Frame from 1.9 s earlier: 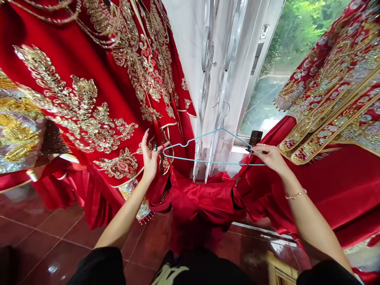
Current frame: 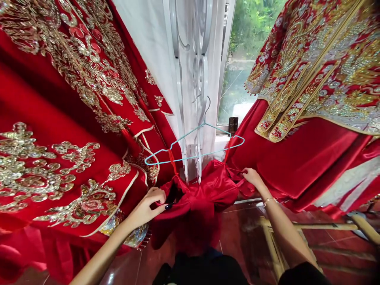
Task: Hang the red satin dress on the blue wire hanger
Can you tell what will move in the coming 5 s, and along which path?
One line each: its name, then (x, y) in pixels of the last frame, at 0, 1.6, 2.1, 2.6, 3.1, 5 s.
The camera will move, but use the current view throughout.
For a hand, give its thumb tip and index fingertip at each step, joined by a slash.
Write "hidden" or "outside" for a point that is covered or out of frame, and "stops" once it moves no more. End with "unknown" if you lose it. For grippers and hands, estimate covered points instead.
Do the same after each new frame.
red satin dress: (196, 202) (205, 195) (205, 200) (204, 201) (205, 198) (201, 193)
left hand: (167, 203)/(159, 209) (139, 155)/(129, 148) (158, 134)/(155, 125) (160, 142)/(155, 129) (162, 152)/(165, 141) unknown

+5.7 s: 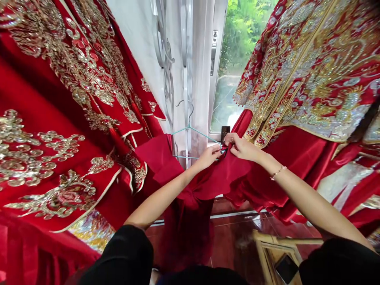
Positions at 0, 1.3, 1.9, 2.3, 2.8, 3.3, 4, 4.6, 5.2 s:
red satin dress: (191, 194) (183, 194) (186, 194) (188, 191) (185, 192) (186, 193) (187, 201) (188, 202) (189, 198)
left hand: (221, 153)/(222, 154) (162, 149)/(158, 148) (165, 145)/(170, 135) (203, 161)/(208, 156) (213, 160)/(215, 150) (168, 159)/(166, 144) (155, 153)/(154, 134) (150, 149)/(153, 135) (153, 148)/(154, 133)
right hand: (231, 148)/(223, 141) (167, 152)/(162, 152) (173, 157)/(166, 161) (218, 149)/(220, 148) (217, 140)/(217, 143) (235, 157)/(244, 146) (215, 152)/(215, 138) (219, 156)/(216, 144) (225, 155)/(219, 144)

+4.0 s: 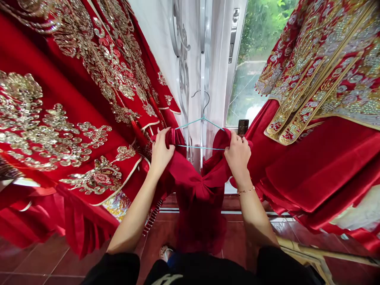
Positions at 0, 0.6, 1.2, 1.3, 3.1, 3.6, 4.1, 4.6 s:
red satin dress: (201, 194) (201, 195) (202, 191) (202, 192) (197, 211) (211, 221) (203, 219) (207, 232)
left hand: (171, 145)/(170, 127) (167, 142)/(169, 128) (170, 140)/(170, 126) (169, 140)/(171, 127) (155, 202)/(161, 206) (177, 218)/(178, 222) (165, 206)/(164, 207) unknown
right hand: (232, 147)/(232, 132) (236, 151)/(233, 138) (243, 150)/(237, 138) (241, 150)/(237, 138) (241, 175)/(243, 176) (233, 186)/(235, 188) (233, 190)/(237, 192) (229, 208)/(234, 207)

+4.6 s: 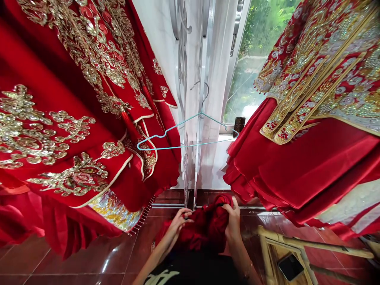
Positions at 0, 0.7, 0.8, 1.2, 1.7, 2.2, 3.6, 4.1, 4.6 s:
red satin dress: (201, 228) (196, 222) (197, 223) (190, 224) (192, 222) (195, 221) (193, 200) (189, 201) (187, 200)
blue wire hanger: (196, 131) (196, 131) (196, 131) (196, 131) (196, 131) (196, 131) (206, 130) (203, 132) (202, 134)
right hand: (224, 204)/(229, 203) (216, 202)/(218, 198) (220, 203)/(220, 198) (207, 213)/(197, 213) (201, 210)/(196, 207) (208, 210)/(205, 206) (240, 143)/(232, 138) (238, 139)/(235, 137) (239, 139)/(236, 137)

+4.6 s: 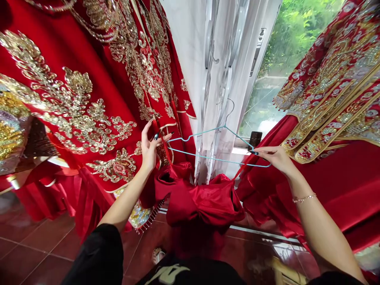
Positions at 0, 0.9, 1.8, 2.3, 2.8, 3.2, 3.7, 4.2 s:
red satin dress: (199, 206) (200, 208) (205, 206) (204, 206) (207, 198) (208, 194) (210, 194) (205, 199)
left hand: (157, 138)/(151, 121) (188, 125)/(191, 121) (177, 183)/(173, 180) (164, 161)/(166, 158) (167, 142)/(166, 141) (184, 138)/(182, 137) (189, 140)/(188, 139) (183, 153)/(187, 136)
right hand: (254, 153)/(251, 151) (251, 155)/(247, 155) (250, 190)/(251, 193) (264, 181)/(261, 169) (277, 167)/(277, 157) (277, 154)/(274, 147) (270, 144)/(265, 139) (259, 146)/(261, 138)

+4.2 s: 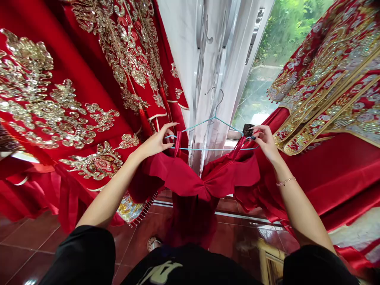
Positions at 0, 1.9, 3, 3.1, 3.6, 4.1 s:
red satin dress: (197, 192) (201, 181) (200, 187) (200, 190) (202, 194) (199, 190)
left hand: (174, 147)/(178, 128) (180, 106)/(177, 107) (182, 132)/(183, 139) (173, 136)/(171, 138) (174, 138)/(168, 137) unknown
right hand: (252, 138)/(254, 130) (247, 142)/(249, 148) (246, 145)/(249, 152) (246, 146)/(249, 153) stops

